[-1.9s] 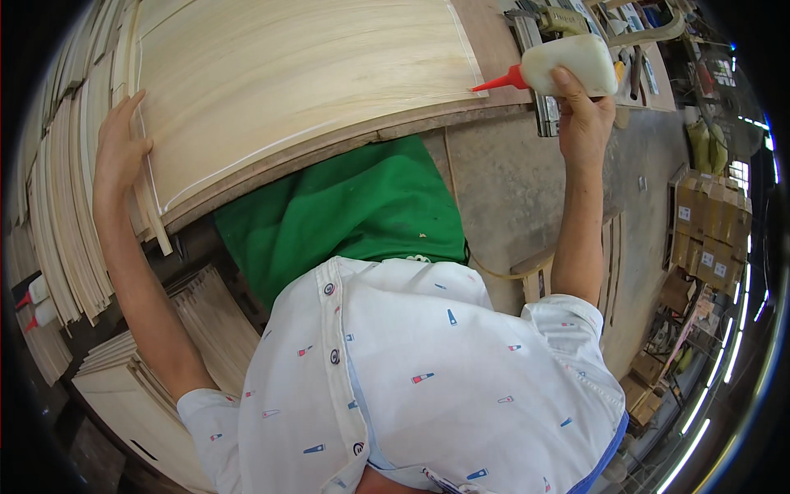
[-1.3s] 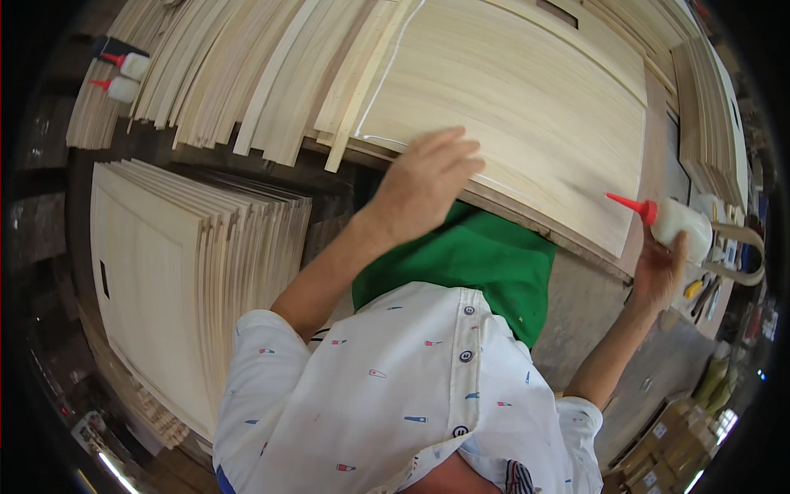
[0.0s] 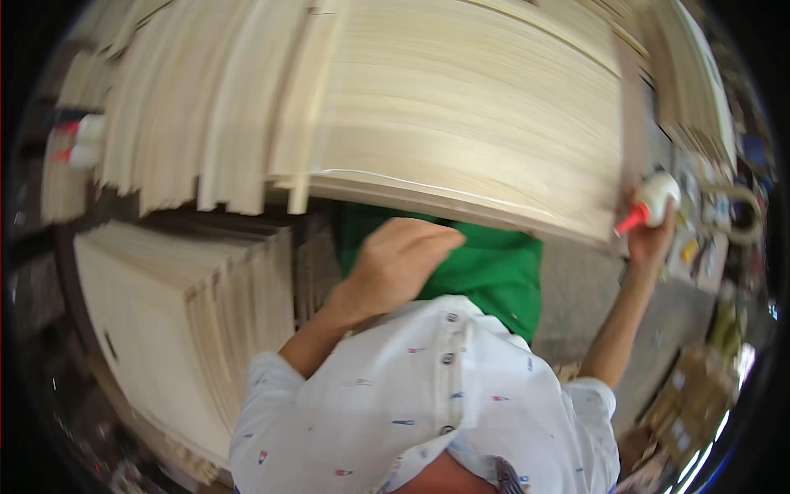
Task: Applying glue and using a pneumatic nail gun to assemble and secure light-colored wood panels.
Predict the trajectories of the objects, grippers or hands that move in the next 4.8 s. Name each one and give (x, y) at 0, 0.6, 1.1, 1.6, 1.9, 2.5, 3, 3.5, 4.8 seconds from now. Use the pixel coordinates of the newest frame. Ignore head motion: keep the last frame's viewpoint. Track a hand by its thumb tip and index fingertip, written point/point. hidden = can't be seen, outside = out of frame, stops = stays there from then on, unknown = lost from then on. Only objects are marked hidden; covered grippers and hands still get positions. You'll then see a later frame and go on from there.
white glue bottle with red nozzle: (653, 201) (636, 180) (675, 100) (653, 89) (651, 107) (664, 128) stops
light wooden strip: hidden hidden hidden hidden hidden hidden hidden outside (326, 49)
left hand: (439, 253)/(451, 241) (448, 255)/(462, 242) (429, 252)/(442, 236) (386, 233)/(399, 214) (388, 228)/(399, 208) (404, 178)/(414, 159) (202, 39)/(193, 27) outside (306, 202)/(282, 169)
right hand: (672, 203)/(652, 184) (656, 182)/(640, 165) (665, 97)/(670, 89) (649, 83)/(650, 79) (657, 111)/(655, 102) (641, 104)/(643, 88) (626, 172)/(625, 159) (626, 200)/(627, 189) (338, 28)/(362, 8)

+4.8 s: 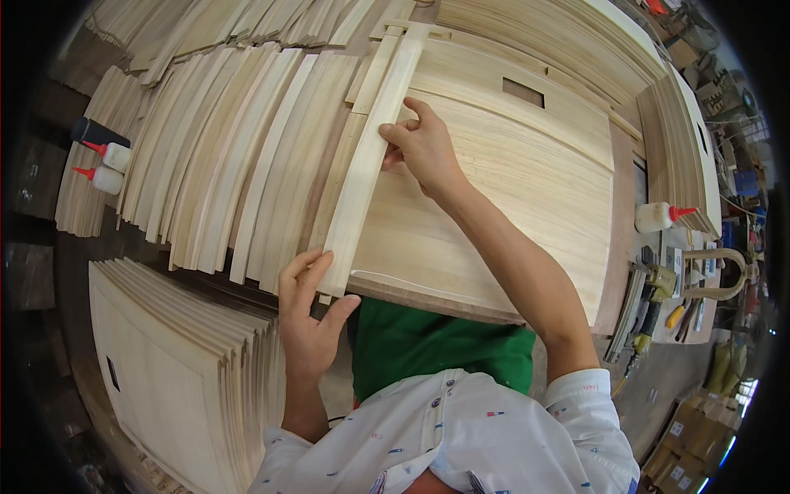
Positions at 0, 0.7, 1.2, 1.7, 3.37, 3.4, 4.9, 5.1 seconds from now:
olive-green pneumatic nail gun: (647, 300) (647, 300) (647, 300) (645, 302) (468, 32) (467, 33) (549, 257) (563, 264)
light wooden strip: (372, 148) (370, 145) (379, 147) (370, 144) (387, 141) (386, 142) (364, 166) (364, 159)
left hand: (344, 291)/(325, 258) (347, 279)/(336, 245) (351, 245)/(343, 216) (405, 70)/(402, 58) (406, 73)/(402, 57) (406, 73)/(402, 57) (374, 200)/(376, 178) (380, 178)/(382, 165)
right hand: (384, 129)/(404, 106) (406, 129)/(412, 114) (624, 266)/(624, 251) (651, 299)/(659, 295) (454, 12)/(458, 17) (454, 12)/(458, 17) (556, 265)/(566, 257) (568, 269)/(577, 261)

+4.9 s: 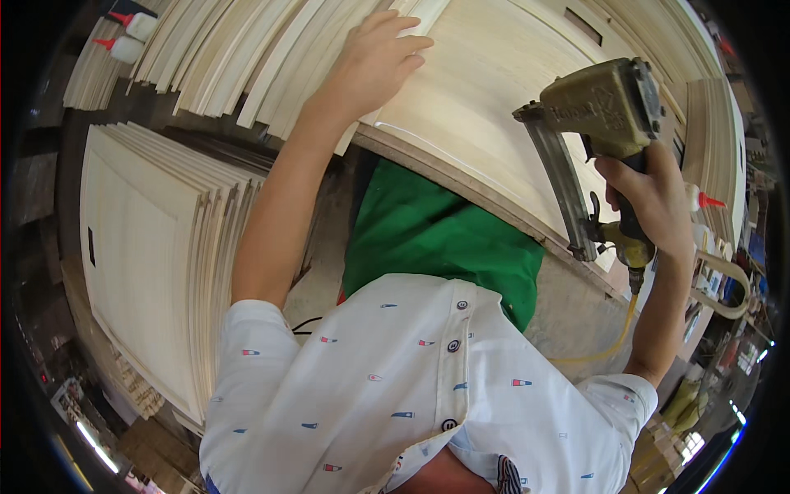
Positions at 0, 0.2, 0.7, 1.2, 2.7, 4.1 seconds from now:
olive-green pneumatic nail gun: (599, 148) (610, 164) (611, 182) (610, 187) (456, 121) (565, 125)
light wooden strip: (413, 27) (412, 27) (412, 40) (407, 42) (408, 55) (422, 22)
left hand: (417, 61)/(423, 43) (425, 48)/(429, 37) (424, 41)/(423, 39) (428, 34)/(425, 34) (416, 48)/(409, 18) (421, 37)/outside
right hand: (602, 163)/(610, 164) (612, 175)/(619, 174) (615, 193)/(618, 193) (614, 199)/(622, 201) (478, 132)/(494, 129) (560, 154)/(564, 141)

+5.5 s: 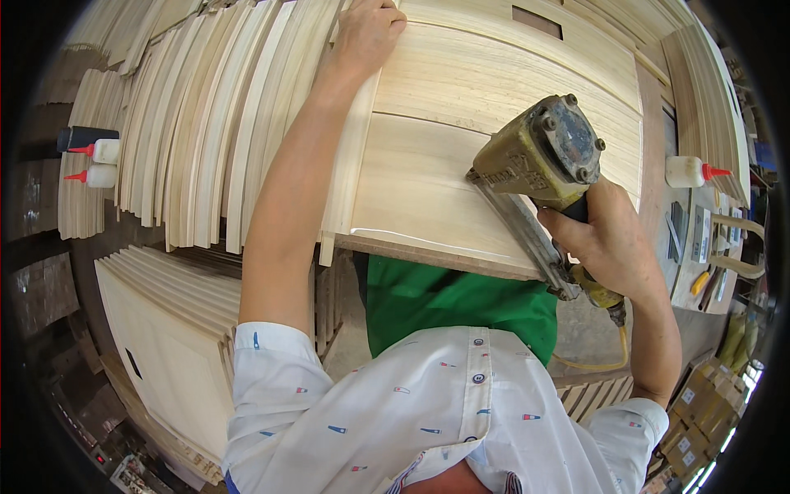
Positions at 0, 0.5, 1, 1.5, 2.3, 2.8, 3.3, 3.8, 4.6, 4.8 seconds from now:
olive-green pneumatic nail gun: (547, 191) (547, 190) (562, 164) outside (452, 7) (450, 21) (441, 53) (430, 101) (499, 146) (630, 208)
light wooden strip: (367, 93) (368, 93) (369, 84) (382, 81) (381, 88) (382, 84) (382, 87) (376, 89) (381, 83) (354, 81)
left hand: (401, 16)/(397, 22) (401, 18)/(399, 21) (368, 40)/(349, 15) (372, 48)/(354, 16) (375, 45)/(356, 14) (371, 41)/(356, 10) (370, 39)/(358, 8) (369, 35)/(356, 8) (367, 30)/(357, 7) (357, 42)/(351, 20)
right hand: (551, 219)/(556, 189) (551, 213)/(556, 192) (568, 184)/(571, 171) outside outside outside (419, 36)/(444, 37) (422, 103)/(442, 96) (497, 185)/(513, 169) (625, 229)/(628, 223)

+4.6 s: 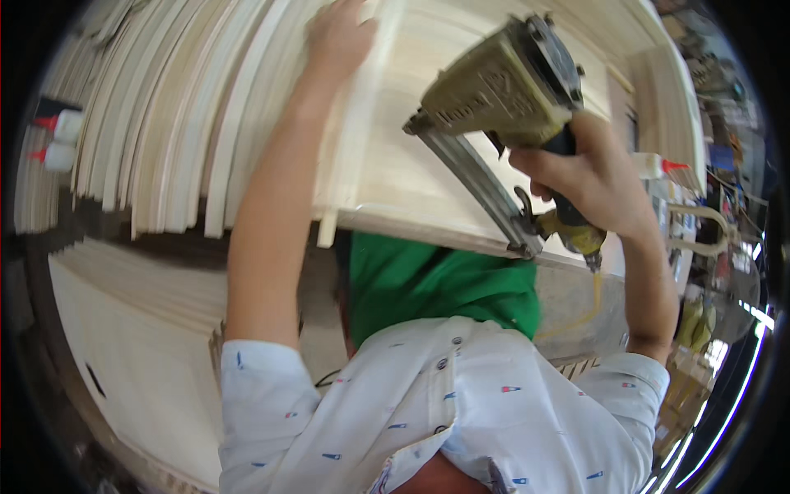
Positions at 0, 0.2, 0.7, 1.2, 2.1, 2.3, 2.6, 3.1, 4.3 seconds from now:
olive-green pneumatic nail gun: (512, 130) (606, 189) (638, 233) (630, 242) (632, 243) stops
light wooden strip: (370, 72) (351, 56) stops
light wooden strip: hidden hidden hidden (268, 67) (268, 71) (314, 39) (492, 29) (523, 17) (508, 11)
left hand: (365, 19)/outside (354, 30)/(350, 7) (329, 32)/(329, 16) (278, 28)/(271, 16) (273, 62)/(265, 56) (325, 37)/(311, 19) (504, 39)/(509, 21) (533, 29)/(541, 23) (518, 24)/(527, 19)
right hand: (514, 162)/(520, 151) (603, 205)/(603, 202) (642, 235)/(640, 240) (636, 236)/(633, 242) (636, 235)/(632, 244) (636, 237)/(633, 246) (637, 240)/(634, 248) stops

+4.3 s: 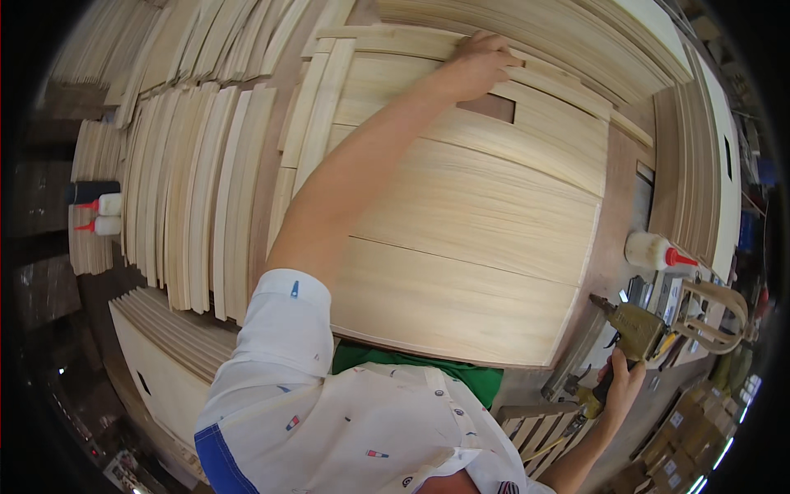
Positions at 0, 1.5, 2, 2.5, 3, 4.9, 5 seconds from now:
olive-green pneumatic nail gun: (617, 352) (611, 349) (666, 212) (641, 158) (642, 145) (584, 108) (592, 103)
light wooden strip: (496, 63) (490, 66) (491, 67) (479, 62) (500, 66) (479, 63) (479, 63)
left hand: (509, 78)/(521, 68) (569, 105)/(571, 96) (570, 104)/(572, 83) (567, 102)/(568, 79) (368, 54)/(362, 44) (368, 50)/(362, 45) (376, 50)/(370, 44)
right hand: (622, 350)/(621, 353) (611, 354)/(608, 359) (664, 204)/(660, 212) (644, 137)/(642, 148) (643, 139)/(644, 149) (577, 88)/(585, 95) (587, 94)/(596, 101)

